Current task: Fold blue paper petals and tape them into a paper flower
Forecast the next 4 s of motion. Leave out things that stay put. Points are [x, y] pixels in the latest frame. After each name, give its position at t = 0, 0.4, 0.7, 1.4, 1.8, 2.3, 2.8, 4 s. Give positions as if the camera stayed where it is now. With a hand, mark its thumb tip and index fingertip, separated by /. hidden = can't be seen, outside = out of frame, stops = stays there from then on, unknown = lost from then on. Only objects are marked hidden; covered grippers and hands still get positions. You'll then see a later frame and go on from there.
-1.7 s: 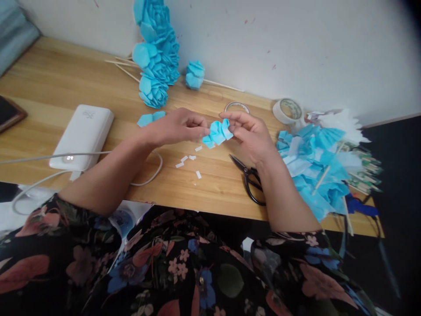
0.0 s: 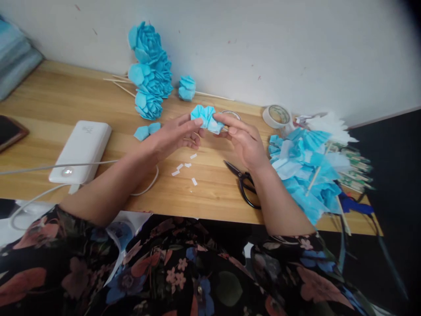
blue folded paper petal cluster: [206, 118] [203, 117] [200, 117] [206, 125] [208, 129] stops
left hand: [208, 121]/[203, 126] [212, 132]/[202, 132] [208, 130]/[199, 131] [206, 137]/[199, 139] [210, 142]/[202, 142] [205, 137]/[200, 136] [200, 138]/[203, 134] [205, 134]/[198, 137]
right hand: [227, 128]/[213, 119] [218, 132]/[209, 116] [213, 136]/[205, 117] [218, 129]/[216, 108] [212, 136]/[209, 114] stops

